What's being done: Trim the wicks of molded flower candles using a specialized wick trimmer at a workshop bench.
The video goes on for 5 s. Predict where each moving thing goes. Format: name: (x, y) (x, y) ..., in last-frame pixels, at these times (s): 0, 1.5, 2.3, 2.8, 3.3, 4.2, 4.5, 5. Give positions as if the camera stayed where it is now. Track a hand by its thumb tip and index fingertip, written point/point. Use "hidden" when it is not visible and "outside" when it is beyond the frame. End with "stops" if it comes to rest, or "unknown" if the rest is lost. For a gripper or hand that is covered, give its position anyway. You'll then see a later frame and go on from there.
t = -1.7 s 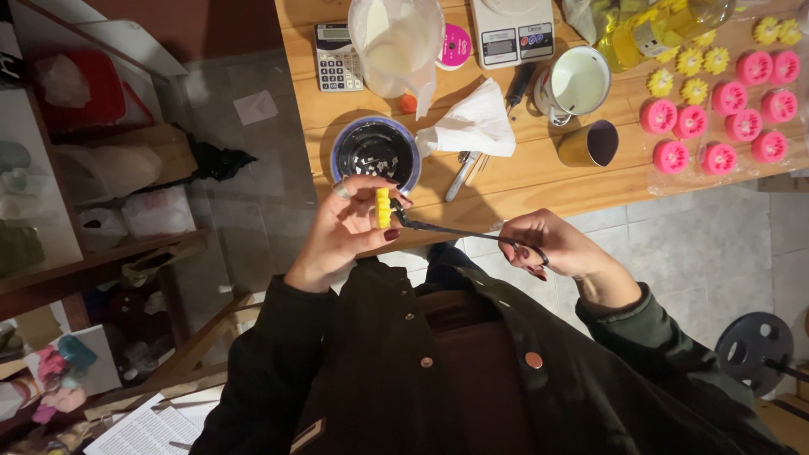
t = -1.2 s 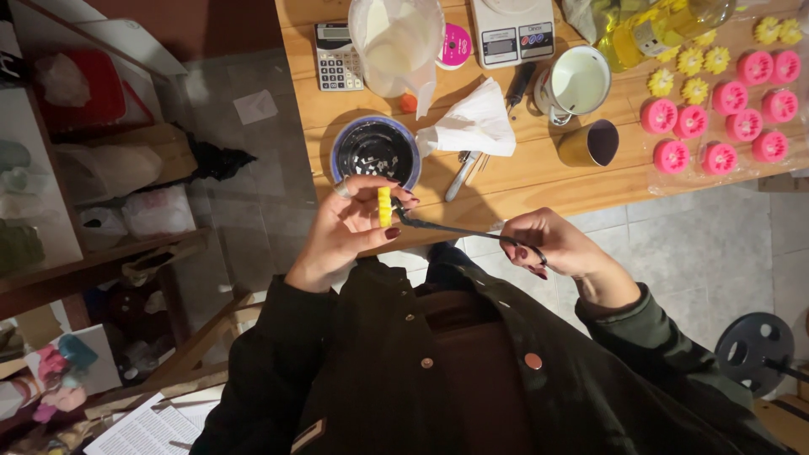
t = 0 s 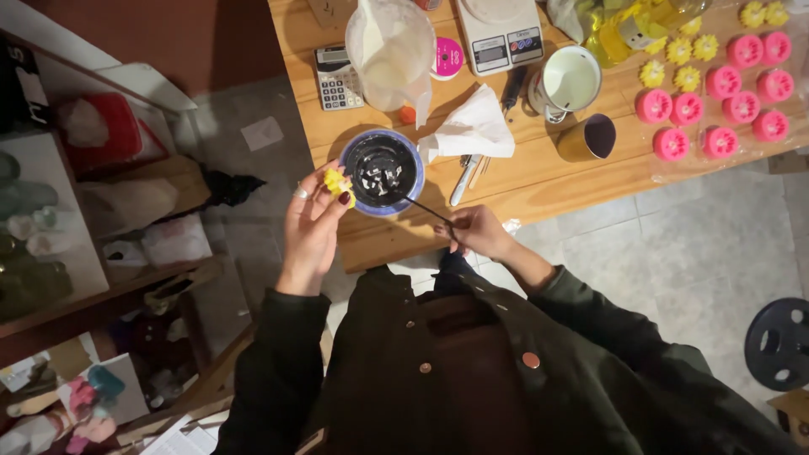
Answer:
black wick trimmer: (425, 209) outside outside (698, 200) (534, 217) (771, 245) outside outside
yellow flower candle: (336, 182) (718, 94) (746, 55) stops
yellow flower candle: (753, 15) (753, 15) (753, 15) (753, 15) (753, 15) (753, 15) (753, 15) outside
left hand: (344, 199)/(333, 165) (703, 105)/(700, 85) (778, 99)/(768, 101) (608, 165)/(601, 160) (396, 195)/(395, 192) (737, 190)/(752, 160) (758, 106)/(781, 83) (731, 95)/(746, 71)
right hand: (441, 230)/(441, 234) outside outside (722, 244)/(758, 198) (561, 260)/(576, 211) (756, 285)/(799, 275) outside outside

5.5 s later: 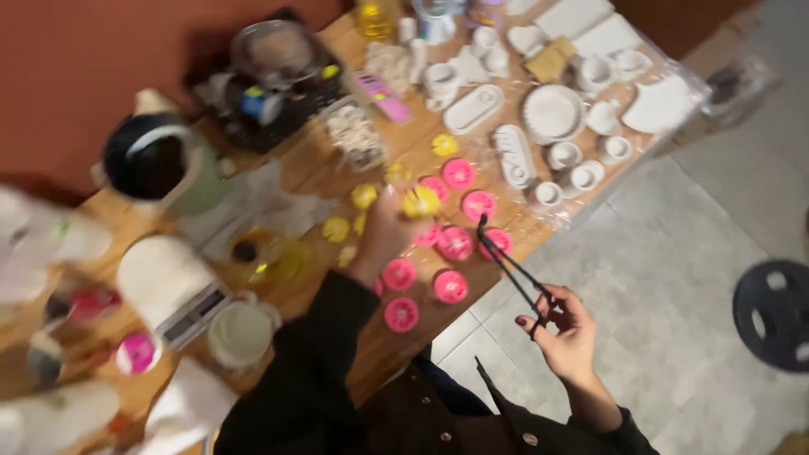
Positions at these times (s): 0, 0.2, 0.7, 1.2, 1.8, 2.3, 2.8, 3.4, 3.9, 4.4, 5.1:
black wick trimmer: (512, 272) (462, 276) (276, 417) outside outside outside outside outside outside outside outside
yellow flower candle: (421, 202) (347, 338) outside outside outside outside outside outside outside outside outside
left hand: (432, 220)/(422, 193) (357, 365)/(352, 318) outside outside outside outside outside outside outside outside outside
right hand: (520, 320)/(539, 290) (477, 331)/(489, 296) outside/(311, 430) outside outside outside outside outside outside outside outside

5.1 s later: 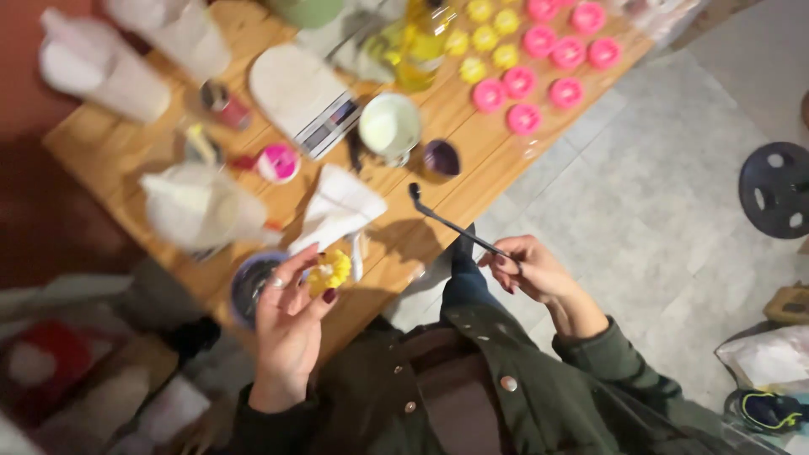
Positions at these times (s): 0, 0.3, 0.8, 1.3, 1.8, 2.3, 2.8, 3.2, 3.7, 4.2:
black wick trimmer: (461, 231) (590, 167) (684, 129) (681, 129) (671, 119) (695, 4) (571, 174) (428, 298) (379, 366) (370, 352)
yellow flower candle: (329, 272) (479, 145) (539, 13) (528, 6) outside outside stops
yellow flower candle: outside outside outside outside outside (622, 10) (505, 182) (341, 361) (253, 416) (257, 405)
left hand: (326, 292)/(309, 248) (480, 166)/(468, 127) (543, 27)/(530, 4) (540, 18)/outside (553, 8)/outside (622, 40)/outside (504, 206)/(490, 149) (373, 362)/(322, 329) (292, 423)/(252, 375) (289, 414)/(257, 372)
right hand: (495, 261)/(484, 264) (621, 202)/(595, 207) (714, 154)/(681, 165) (709, 152)/(679, 162) (692, 142)/(668, 153) (688, 56)/(669, 42) (577, 227)/(539, 187) (459, 349)/(415, 297) (431, 390)/(407, 351) (417, 369)/(398, 341)

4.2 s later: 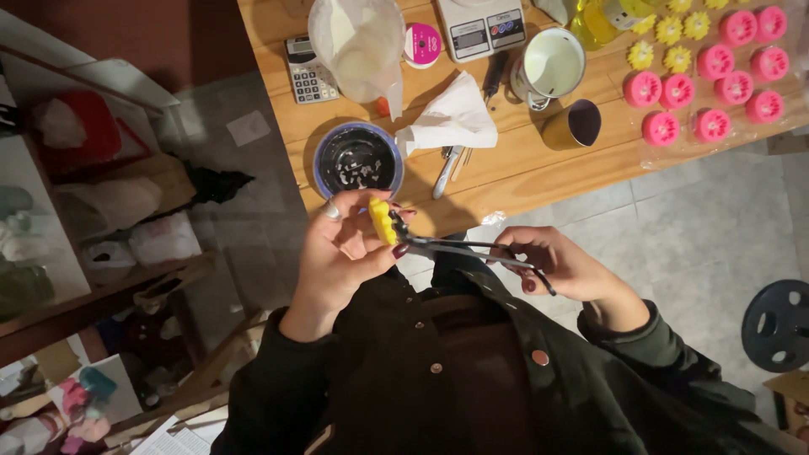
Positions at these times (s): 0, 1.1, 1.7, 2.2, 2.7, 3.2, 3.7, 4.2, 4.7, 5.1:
black wick trimmer: (468, 250) (459, 227) (453, 220) (420, 197) (427, 190) (605, 222) outside outside outside outside
yellow flower candle: (383, 221) (374, 199) (367, 194) (308, 184) (316, 180) (542, 171) (773, 124) (766, 56) (766, 51) (756, 20)
left hand: (394, 252)/(384, 196) (386, 226)/(380, 175) (382, 219)/(375, 173) (317, 198)/(306, 162) (320, 202)/(301, 156) (521, 193)/(532, 148) (754, 141)/(759, 120) (754, 71)/(768, 43) (756, 57)/(766, 39) outside
right hand: (517, 288)/(496, 256) (506, 259)/(504, 249) (497, 250)/(500, 245) (441, 202)/(436, 223) (439, 223)/(454, 193) (586, 267)/(625, 259) (772, 291)/(799, 295) (803, 291)/outside (797, 268)/outside outside

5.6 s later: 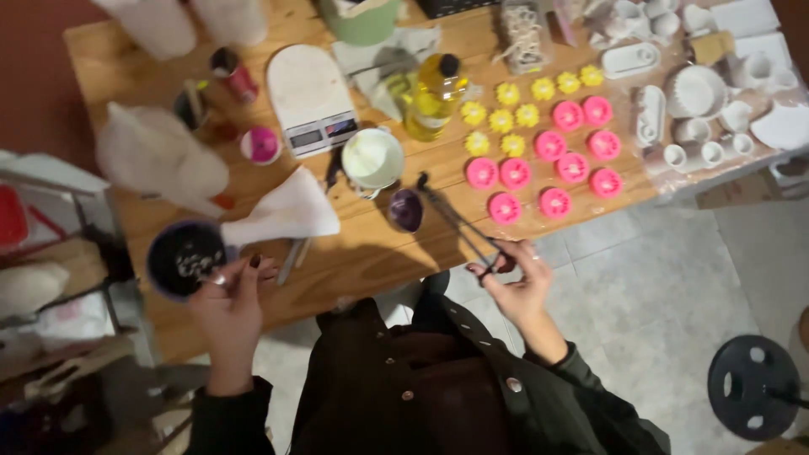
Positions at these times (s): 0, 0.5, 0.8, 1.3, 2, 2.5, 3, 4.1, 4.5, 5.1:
black wick trimmer: (460, 225) (339, 259) (342, 258) (317, 265) (360, 240) (344, 241) (350, 234) stops
white paper towel: (291, 211) (291, 211) (291, 211) (265, 232) (250, 215) (238, 234) stops
left hand: (253, 264)/(256, 256) (328, 244)/(317, 236) (325, 234)/(321, 233) (316, 232)/(303, 217) (308, 236)/(302, 249) (338, 303)/(335, 297) (322, 273)/(320, 271) (313, 303)/(315, 292) (340, 294)/(342, 283) (281, 262)/(287, 249)
right hand: (475, 263)/(496, 240) (390, 280)/(401, 246) (384, 278)/(391, 243) (373, 285)/(370, 247) (409, 253)/(406, 241) (411, 258)/(410, 241) (407, 281)/(404, 271) (402, 281)/(394, 272) (355, 297)/(339, 280) (324, 223)/(322, 220)

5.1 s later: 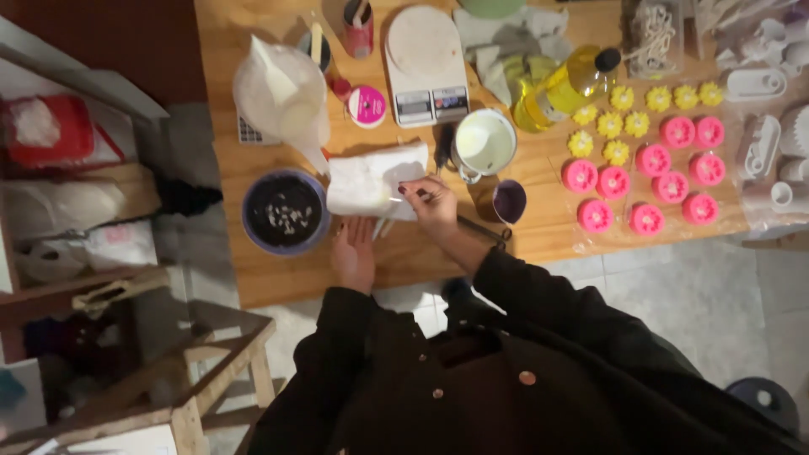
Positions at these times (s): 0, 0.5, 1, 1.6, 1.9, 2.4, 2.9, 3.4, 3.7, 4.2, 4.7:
white paper towel: (375, 181) (383, 164) (359, 163) (394, 235) (425, 240) (441, 244) (430, 222) (396, 219) (392, 190) (375, 171) (416, 154)
silver table knife: (380, 226) (380, 226) (380, 226) (380, 226) (378, 161) (359, 153) (347, 158) stops
thin wooden stick: (368, 220) (368, 220) (368, 220) (368, 220) (368, 220) (370, 121) stops
left hand: (342, 225)/(351, 212) (369, 198)/(384, 193) (368, 212)/(380, 198) (332, 264)/(352, 255) (385, 216)/(379, 199) (353, 179)/(342, 165) (371, 221)/(370, 197) (395, 257)/(390, 245) (396, 237)/(388, 203) (373, 219)/(359, 191) (395, 196)/(403, 177)
right hand: (403, 191)/(403, 188) (385, 196)/(385, 189) (407, 205)/(405, 198) (434, 237)/(432, 231) (459, 251)/(459, 246) (466, 255)/(466, 250) (446, 243)/(445, 239) (418, 231)/(417, 228) (396, 224)/(394, 218) (442, 221)/(438, 220) (462, 233)/(458, 233)

